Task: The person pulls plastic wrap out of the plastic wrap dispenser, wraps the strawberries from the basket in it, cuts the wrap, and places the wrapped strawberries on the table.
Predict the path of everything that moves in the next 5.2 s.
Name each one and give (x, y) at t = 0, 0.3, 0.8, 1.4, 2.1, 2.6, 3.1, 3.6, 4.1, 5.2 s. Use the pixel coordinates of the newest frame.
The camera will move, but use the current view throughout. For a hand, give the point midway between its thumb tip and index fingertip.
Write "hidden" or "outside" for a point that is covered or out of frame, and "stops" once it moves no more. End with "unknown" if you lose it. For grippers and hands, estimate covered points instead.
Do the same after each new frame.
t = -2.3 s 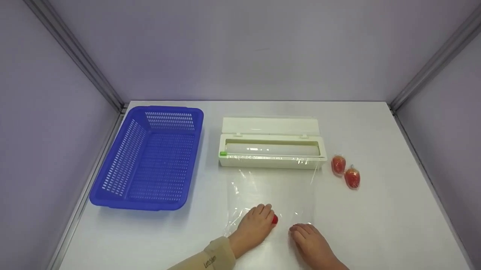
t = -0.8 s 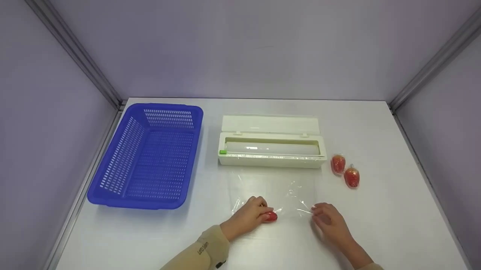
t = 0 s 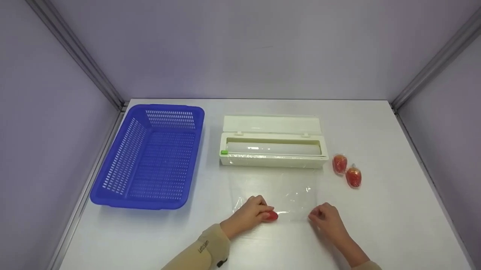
red strawberry: (269, 216) (269, 216) (270, 216) (270, 216) (266, 214) (267, 209) (266, 204) (266, 201) (269, 197) (268, 195)
left hand: (272, 209) (272, 209) (272, 208) (268, 209) (266, 203) (246, 210) (233, 197) (245, 186) (267, 195) (267, 192)
right hand: (310, 210) (316, 210) (318, 215) (310, 213) (271, 212) (270, 207) (270, 200) (271, 196) (287, 201) (312, 194)

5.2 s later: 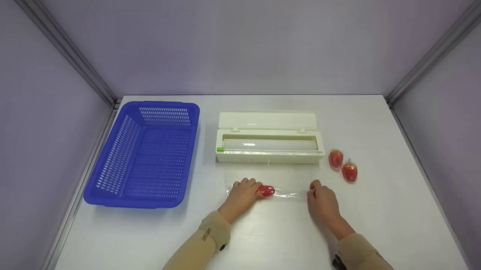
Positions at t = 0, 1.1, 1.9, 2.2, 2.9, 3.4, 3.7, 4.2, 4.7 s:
red strawberry: (265, 191) (264, 185) (263, 180) (263, 179) (263, 177) stops
clear plastic wrap sheet: (269, 177) (268, 172) (267, 171) (265, 170) (265, 169) stops
left hand: (264, 188) (264, 183) (239, 178) (232, 173) (236, 179) (236, 177) (235, 177) (233, 176) (231, 176)
right hand: (308, 189) (268, 183) (266, 177) (267, 173) stops

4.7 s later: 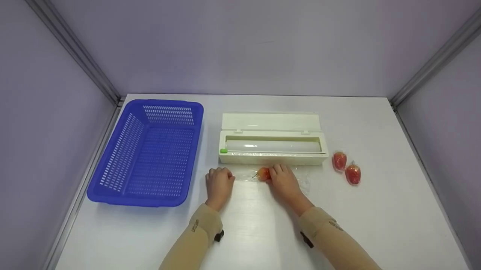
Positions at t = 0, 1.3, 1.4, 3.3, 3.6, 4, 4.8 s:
clear plastic wrap sheet: (266, 168) (275, 171) (275, 171) (275, 171) (256, 172) (257, 173) (264, 179)
left hand: (233, 176) (223, 146) (223, 146) (227, 146) (227, 146) (227, 150) (255, 176)
right hand: (269, 172) (222, 149) (224, 150) (307, 157) (265, 172) (260, 173) (268, 175)

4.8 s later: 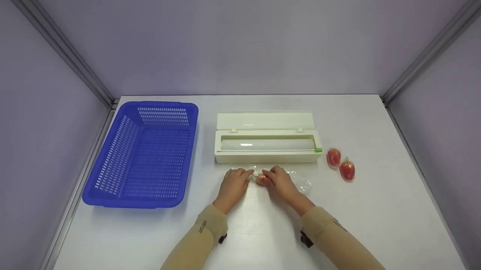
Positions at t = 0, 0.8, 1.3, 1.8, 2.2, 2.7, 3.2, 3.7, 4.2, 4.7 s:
red strawberry: (262, 179) (262, 175) (262, 179) (259, 177) (261, 173) (259, 180) (262, 181) (266, 188) stops
clear plastic wrap sheet: (259, 177) (260, 173) (260, 177) (257, 174) (258, 173) (258, 178) (263, 180) (266, 186) stops
left hand: (252, 174) (252, 174) (252, 177) (251, 177) (248, 174) (250, 174) (256, 179) (260, 177) (261, 182) (258, 182)
right hand: (264, 173) (264, 175) (263, 177) (262, 169) (264, 170) (259, 178) (264, 180) (267, 185) (267, 188) (269, 182)

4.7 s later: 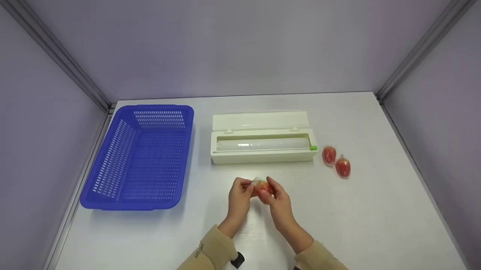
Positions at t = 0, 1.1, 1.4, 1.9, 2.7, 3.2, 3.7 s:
red strawberry: (262, 190) (310, 195) (331, 194) (346, 194) (349, 187) (347, 188) hidden
clear plastic wrap sheet: (261, 187) (309, 193) (331, 192) (346, 192) (348, 185) (346, 186) hidden
left hand: (254, 181) (307, 192) (325, 191) (345, 192) (350, 188) (349, 191) unknown
right hand: (265, 181) (313, 191) (335, 190) (350, 191) (354, 186) (352, 187) unknown

